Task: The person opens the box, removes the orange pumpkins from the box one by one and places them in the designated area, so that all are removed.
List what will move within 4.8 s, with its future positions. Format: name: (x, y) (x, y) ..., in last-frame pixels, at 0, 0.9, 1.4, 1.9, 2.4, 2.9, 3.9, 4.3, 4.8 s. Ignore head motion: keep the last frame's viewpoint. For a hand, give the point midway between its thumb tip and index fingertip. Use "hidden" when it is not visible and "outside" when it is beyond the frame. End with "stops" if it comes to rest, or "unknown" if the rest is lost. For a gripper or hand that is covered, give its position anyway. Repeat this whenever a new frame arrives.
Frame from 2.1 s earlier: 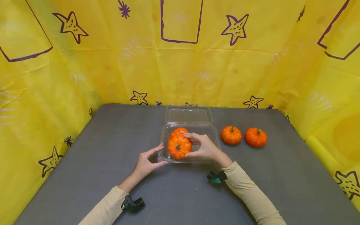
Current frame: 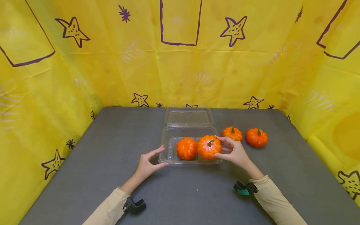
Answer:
small orange pumpkin: (209, 147) (221, 146) (230, 147) (236, 148) (237, 150) (238, 152) stops
right hand: (214, 148) (229, 148) (237, 150) (243, 151) (245, 153) (244, 154) (244, 154) (244, 154) (248, 147)

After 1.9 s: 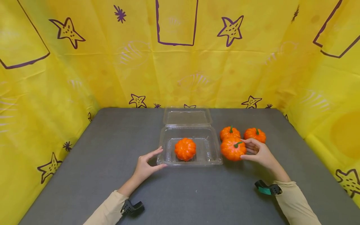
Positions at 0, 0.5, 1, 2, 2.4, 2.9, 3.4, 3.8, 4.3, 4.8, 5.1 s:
right hand: (241, 151) (243, 153) (242, 154) (242, 154) (242, 154) (246, 147) (239, 140) (229, 137) (205, 136) (191, 148) (188, 152)

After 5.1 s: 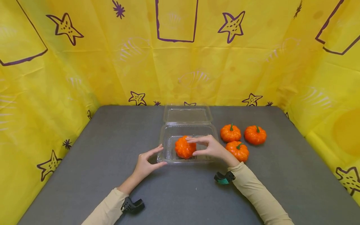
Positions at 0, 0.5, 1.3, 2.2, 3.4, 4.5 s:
small orange pumpkin: (185, 147) (184, 145) (183, 148) (182, 144) (189, 141) (227, 136)
right hand: (189, 150) (185, 149) (184, 148) (184, 146) (191, 139) (232, 137)

